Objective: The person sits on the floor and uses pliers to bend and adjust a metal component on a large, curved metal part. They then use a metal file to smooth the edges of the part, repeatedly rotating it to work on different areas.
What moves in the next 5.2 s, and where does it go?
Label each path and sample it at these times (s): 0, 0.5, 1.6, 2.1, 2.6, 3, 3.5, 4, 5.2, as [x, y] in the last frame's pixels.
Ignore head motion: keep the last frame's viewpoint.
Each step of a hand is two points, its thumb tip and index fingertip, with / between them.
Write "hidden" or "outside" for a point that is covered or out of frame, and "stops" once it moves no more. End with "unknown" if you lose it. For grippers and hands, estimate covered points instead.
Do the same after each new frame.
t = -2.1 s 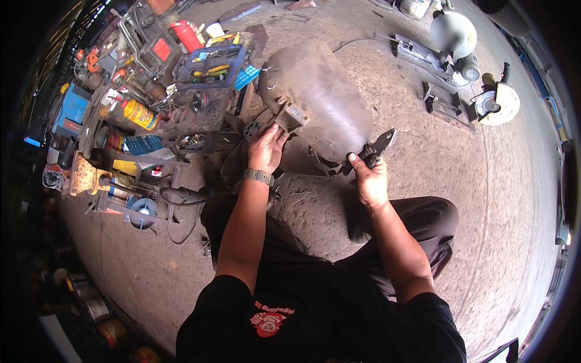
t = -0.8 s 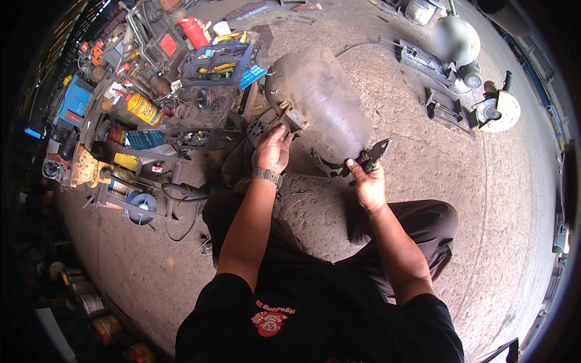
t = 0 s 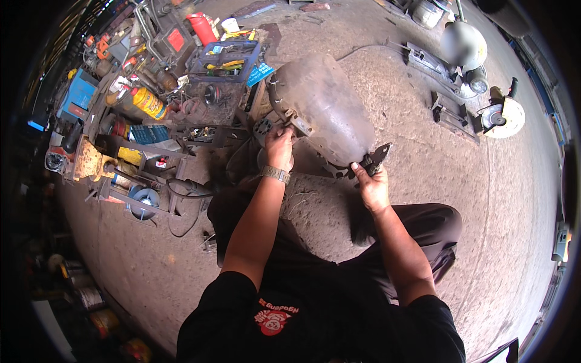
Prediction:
grey-brown welding mask shell: [321, 109] [321, 108] [335, 120] [311, 120] [304, 126] [302, 127] [297, 127] [286, 129] [293, 124]
dark metal snips (pliers): [373, 161] [372, 163] [384, 153] [335, 195] [388, 156] [371, 161] [372, 162] [369, 174] [371, 164]
left hand: [291, 126]/[290, 125] [289, 125]/[286, 122] [295, 125]/[295, 126] [274, 117]/[299, 111] [287, 118]/[310, 112] [286, 125]/[309, 112] unknown
right hand: [353, 166]/[355, 162] [352, 167]/[355, 161] [362, 158]/[364, 151] [349, 196]/[336, 176] [369, 159]/[370, 153] [349, 172]/[353, 159] [348, 173]/[352, 159] [341, 190]/[348, 169] [350, 173]/[351, 160]

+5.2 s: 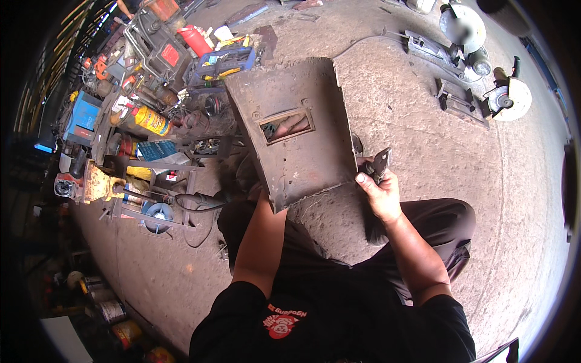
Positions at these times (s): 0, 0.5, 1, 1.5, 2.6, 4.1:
grey-brown welding mask shell: [292, 132] [292, 131] [303, 130] [298, 134] [332, 132] [326, 132]
dark metal snips (pliers): [377, 165] [375, 167] [378, 159] [381, 155] hidden [383, 147]
left hand: [267, 132]/[310, 113] [262, 133]/[301, 111] [270, 133]/[289, 116] [275, 139]/[292, 121] [300, 124]/[308, 137] [305, 133]/[291, 119]
right hand: [356, 177]/[357, 163] [354, 179]/[355, 165] [361, 166]/[358, 161] [366, 160]/[361, 155] [371, 199]/[372, 194] [368, 156]/[373, 151]

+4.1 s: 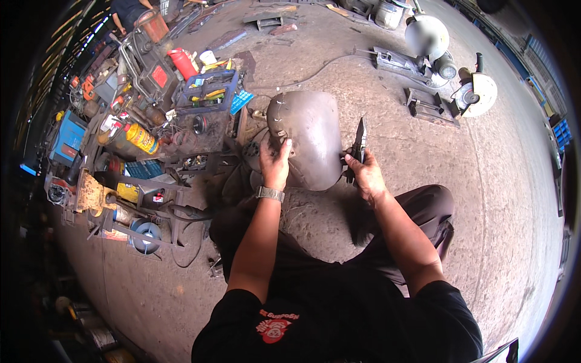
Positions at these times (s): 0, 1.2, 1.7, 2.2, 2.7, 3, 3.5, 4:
grey-brown welding mask shell: [306, 139] [318, 157] [320, 154] [320, 152] [318, 159] [316, 163] [320, 161] [321, 160]
dark metal snips (pliers): [358, 147] [354, 159] [356, 159] [355, 161] [354, 161] [351, 160] [356, 161] [358, 158]
left hand: [288, 141]/[275, 130] [300, 151]/[292, 141] [303, 154]/[292, 137] [303, 155]/[291, 135] [299, 151]/[293, 141] [293, 147]/[294, 146] [301, 153]/[294, 143] [304, 156]/[295, 142]
right hand: [345, 156]/[349, 152] [346, 161]/[345, 159] [346, 164]/[347, 161] [346, 164]/[345, 161] [345, 165]/[346, 164] [342, 168]/[344, 166] [347, 164]/[347, 163] [349, 162]/[350, 159]

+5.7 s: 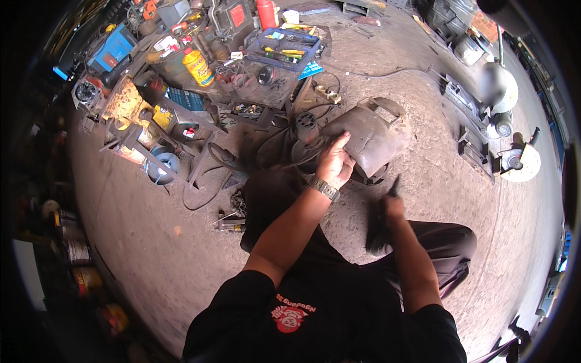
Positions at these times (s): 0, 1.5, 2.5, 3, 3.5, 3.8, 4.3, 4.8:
grey-brown welding mask shell: [370, 134] [386, 144] [371, 137] [332, 144] [321, 140] [318, 134] [309, 139] [310, 137]
dark metal snips (pliers): [392, 192] [342, 202] stops
left hand: [349, 133]/[351, 127] [342, 137]/[356, 129] [346, 133]/[345, 131] [335, 157]/[324, 151] [331, 155]/[322, 154] [330, 149]/[320, 149] [325, 152]/[315, 151] [323, 151]/[314, 149]
right hand: [381, 202]/[382, 201] [420, 144]/[427, 144] [419, 131]/[437, 121] [345, 77]/[347, 69] [304, 53]/[309, 50] [303, 51]/[308, 51] [295, 37]/[296, 38] [298, 37]/[297, 34]

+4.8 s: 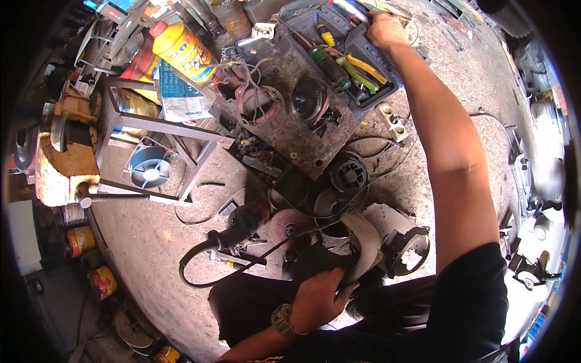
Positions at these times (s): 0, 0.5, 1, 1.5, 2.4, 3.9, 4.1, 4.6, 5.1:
grey-brown welding mask shell: [343, 248] [344, 244] [368, 292] [385, 341] [391, 309] [414, 320] [411, 320] stops
silver-white marker pen: [351, 10] [400, 68] [461, 262] [427, 316] [444, 305] [487, 333] [481, 339] [480, 331] [478, 331]
left hand: [353, 287]/[342, 275] [332, 277]/[327, 264] [348, 295]/[342, 263] [391, 332]/[394, 322] [330, 315]/[349, 304] [417, 303]/[398, 307] [416, 303]/[393, 308] [414, 305]/[387, 311] [413, 305]/[385, 310]
right hand: [371, 23]/[369, 17] [393, 33]/[393, 23] [437, 276]/[435, 259] [390, 341]/[395, 323] [444, 305]/[444, 290] [484, 332]/[491, 312] [475, 339]/[482, 325] [466, 333]/[470, 324] [464, 333]/[469, 324]

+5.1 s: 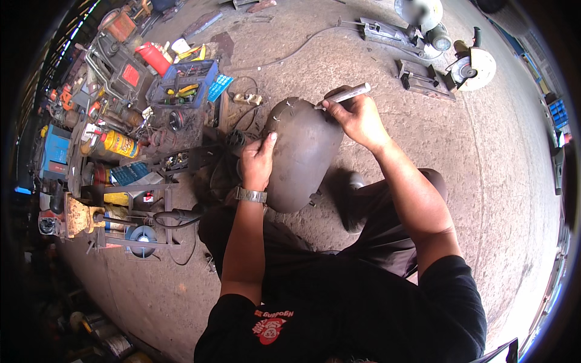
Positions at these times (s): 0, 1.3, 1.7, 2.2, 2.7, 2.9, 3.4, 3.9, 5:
grey-brown welding mask shell: [301, 152] [291, 150] [288, 147] [284, 146] [281, 145] [282, 144] [281, 142] [278, 142] [271, 139]
silver-white marker pen: [344, 95] [332, 104] [328, 109] [320, 113] [316, 110] [316, 123] [313, 125] [311, 128] [311, 150]
left hand: [272, 135]/[267, 156] [261, 130]/[262, 151] [255, 127]/[259, 147] [251, 127]/[256, 143] [245, 125]/[250, 143] [245, 125]/[251, 142] [244, 126]/[254, 132] [241, 125]/[250, 128] [234, 125]/[244, 130]
right hand: [327, 107]/[327, 101] [314, 114]/[313, 107] [309, 118]/[309, 111] [303, 123]/[303, 116] [298, 120]/[297, 111] [299, 133]/[298, 124] [298, 135]/[295, 128] [297, 141]/[296, 133] [297, 164]/[297, 156]

